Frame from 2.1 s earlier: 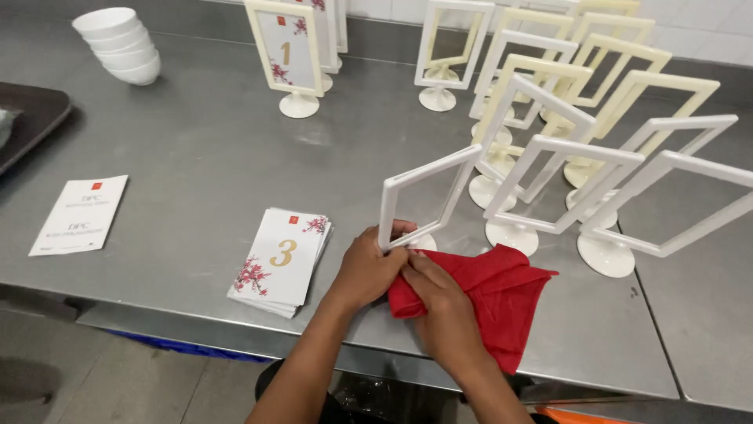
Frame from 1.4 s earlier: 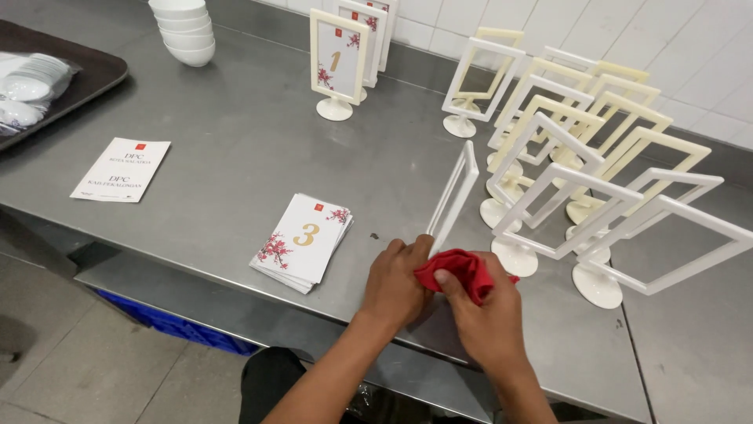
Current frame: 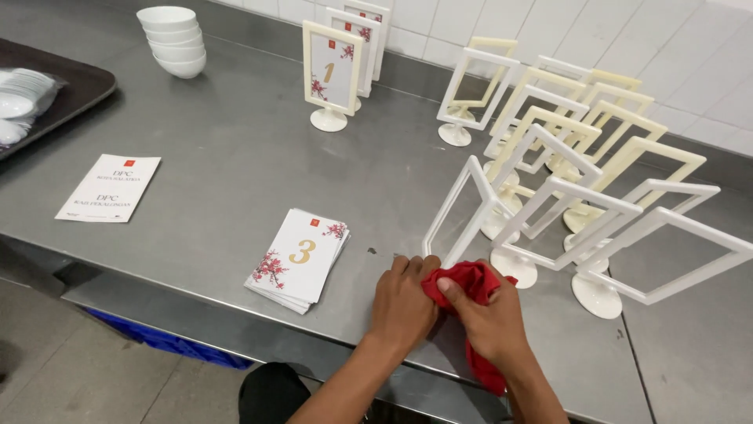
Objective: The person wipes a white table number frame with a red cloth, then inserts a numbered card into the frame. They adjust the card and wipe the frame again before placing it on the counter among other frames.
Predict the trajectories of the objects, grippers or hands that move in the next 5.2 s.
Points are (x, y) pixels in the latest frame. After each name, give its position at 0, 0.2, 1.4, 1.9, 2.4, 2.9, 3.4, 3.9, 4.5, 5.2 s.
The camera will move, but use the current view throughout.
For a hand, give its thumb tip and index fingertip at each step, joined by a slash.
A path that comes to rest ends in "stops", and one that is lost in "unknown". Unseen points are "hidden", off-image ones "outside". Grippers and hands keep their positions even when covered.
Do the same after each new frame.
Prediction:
white table number frame: (456, 219) (456, 217) (420, 217) (411, 213) (432, 229) (431, 234) (426, 234) (425, 230) (427, 231) (433, 224)
red cloth: (471, 297) (480, 271) (559, 299) (496, 289) (479, 305) (492, 285) (487, 311) (471, 285) (527, 302) (496, 292)
left hand: (429, 281)/(432, 279) (438, 287)/(429, 275) (415, 262)/(416, 248) (414, 252)/(417, 242) (413, 265)/(424, 249) (414, 266)/(424, 248) (414, 269)/(423, 252) (402, 279)/(406, 280) (410, 280)/(421, 258) (409, 263)/(420, 248)
right hand: (441, 280)/(451, 285) (458, 245)/(467, 251) (557, 277)/(580, 268) (467, 272)/(465, 260) (428, 325)/(410, 286) (438, 300)/(429, 268) (445, 346)/(422, 298) (418, 290)/(419, 251) (498, 312)/(495, 285) (431, 300)/(419, 271)

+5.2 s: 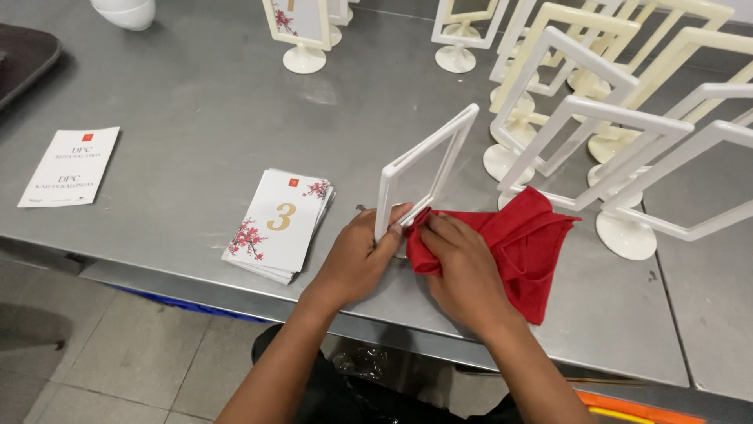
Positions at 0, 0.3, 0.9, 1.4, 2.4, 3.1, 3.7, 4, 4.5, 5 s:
red cloth: (504, 247) (493, 277) (536, 264) (514, 274) (510, 247) (519, 276) (495, 295) (560, 297) (597, 292) (476, 269)
left hand: (397, 226)/(412, 206) (399, 227)/(411, 207) (404, 227)/(412, 211) (402, 225)/(415, 208) (402, 227)/(408, 208) (400, 222)/(407, 208) (399, 226)/(408, 214) (408, 227)/(413, 211) (451, 210)/(466, 204) (441, 202)/(452, 210)
right hand: (430, 260)/(416, 230) (404, 292)/(389, 252) (461, 265)/(444, 224) (440, 295)/(418, 256) (435, 247)/(419, 227) (447, 292)/(423, 244) (419, 311)/(395, 258) (526, 264)/(510, 266) (620, 287)/(626, 274) (437, 315)/(431, 268)

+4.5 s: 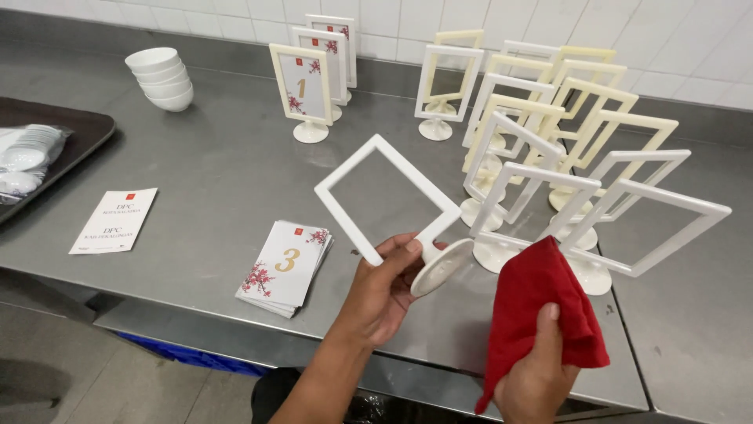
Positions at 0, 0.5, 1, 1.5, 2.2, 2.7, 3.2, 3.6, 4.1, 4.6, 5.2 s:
white table number frame: (393, 210) (395, 228) (383, 221) (380, 221) (383, 212) (387, 224) (382, 221) (387, 221) (395, 210) (406, 222) (409, 217)
red cloth: (541, 312) (438, 292) (479, 304) (449, 306) (487, 270) (464, 298) (462, 296) (468, 294) (487, 282) (509, 311) (439, 290)
left hand: (417, 245)/(430, 241) (410, 239)/(420, 246) (404, 243)/(411, 243) (422, 252)/(432, 250) (407, 261)/(419, 250) (408, 270)/(420, 259) (399, 264)/(413, 265) (405, 264)/(421, 261) (393, 252)/(393, 221) (403, 274)/(402, 250) (393, 285)/(401, 258)
right hand: (554, 306)/(565, 298) (409, 332)/(402, 291) (479, 312)/(464, 321) (444, 305)/(445, 279) (498, 260)/(483, 256) (432, 270)/(423, 283) (465, 258)/(450, 256) (454, 271)/(450, 265) (504, 257)/(498, 259) (513, 287)/(508, 291) (391, 284)/(396, 287)

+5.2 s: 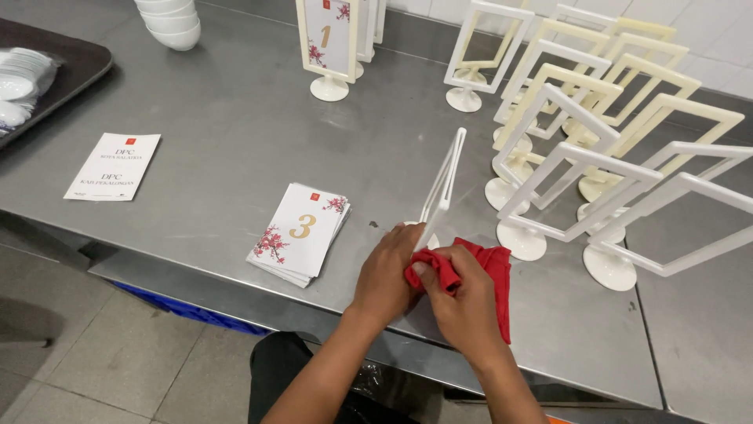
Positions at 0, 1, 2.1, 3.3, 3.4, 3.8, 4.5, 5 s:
red cloth: (471, 276) (465, 280) (501, 299) (516, 284) (506, 282) (500, 283) (487, 301) (510, 281)
left hand: (416, 264)/(427, 237) (419, 267)/(431, 224) (447, 268)/(414, 216) (428, 240)/(430, 237) (420, 237)/(429, 234) (421, 243)/(426, 237) (420, 241)/(424, 234) (424, 233)/(426, 234)
right hand: (420, 265)/(424, 268) (427, 271)/(429, 275) (466, 307)/(474, 285) (454, 266)/(453, 247) (438, 271)/(435, 247) (463, 309)/(438, 261) (450, 322)/(421, 282) (457, 279)/(448, 249)

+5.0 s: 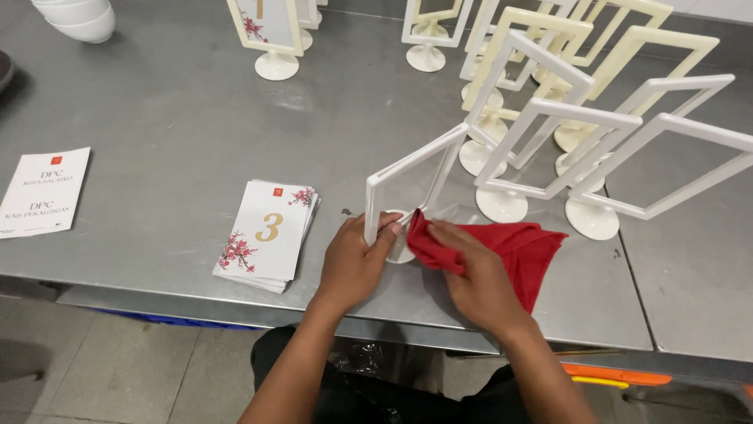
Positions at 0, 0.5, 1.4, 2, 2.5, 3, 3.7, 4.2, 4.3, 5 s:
red cloth: (494, 254) (455, 274) (551, 283) (553, 284) (632, 298) (596, 309) (542, 327) (538, 318) (545, 300) (564, 281)
clear plastic sheet: hidden hidden (269, 232) (242, 219) (275, 318) (530, 301) (505, 294) (489, 282) stops
left hand: (397, 220)/(401, 218) (392, 225)/(404, 220) (275, 223)/(227, 207) (240, 221)/(218, 218) (286, 334)/(285, 276) (503, 267)/(562, 264) (481, 265)/(532, 254) (479, 265)/(520, 252) (488, 270)/(526, 254) (496, 321)/(516, 301)
right hand: (439, 259)/(427, 230) (414, 307)/(371, 267) (493, 290)/(487, 250) (496, 292)/(491, 249) (651, 298)/(654, 290) unknown

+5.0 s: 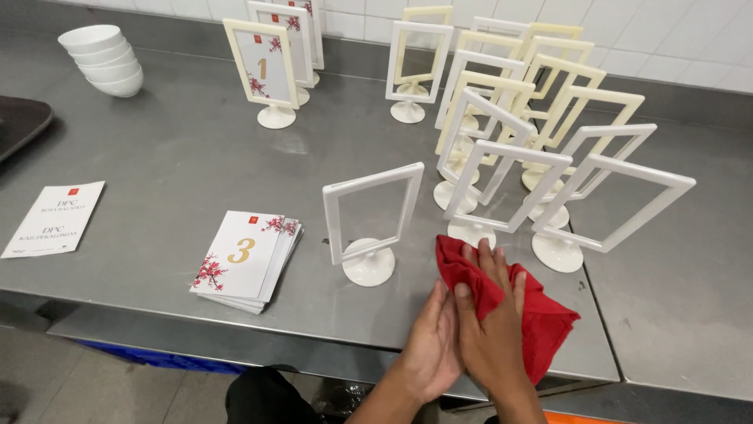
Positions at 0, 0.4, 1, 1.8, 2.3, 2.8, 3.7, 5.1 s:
red cloth: (512, 304) (508, 299) (596, 316) (475, 293) (524, 272) (534, 273) (495, 351) (497, 335)
clear plastic sheet: (452, 309) (460, 312) (429, 282) (432, 300) (458, 301) (482, 301) (446, 285) (443, 290)
left hand: (455, 346)/(478, 330) (473, 321)/(480, 307) (454, 273)/(438, 282) (419, 265)/(464, 255) (418, 256)/(479, 257) (473, 292)/(506, 263) (406, 251)/(457, 243) (425, 255)/(470, 262)
right hand: (459, 288)/(466, 248) (468, 285)/(469, 246) (654, 299)/(622, 287) (444, 280)/(444, 241) (534, 262)/(521, 266) (528, 256)/(506, 273) (451, 369)/(420, 328) (441, 350)/(413, 325)

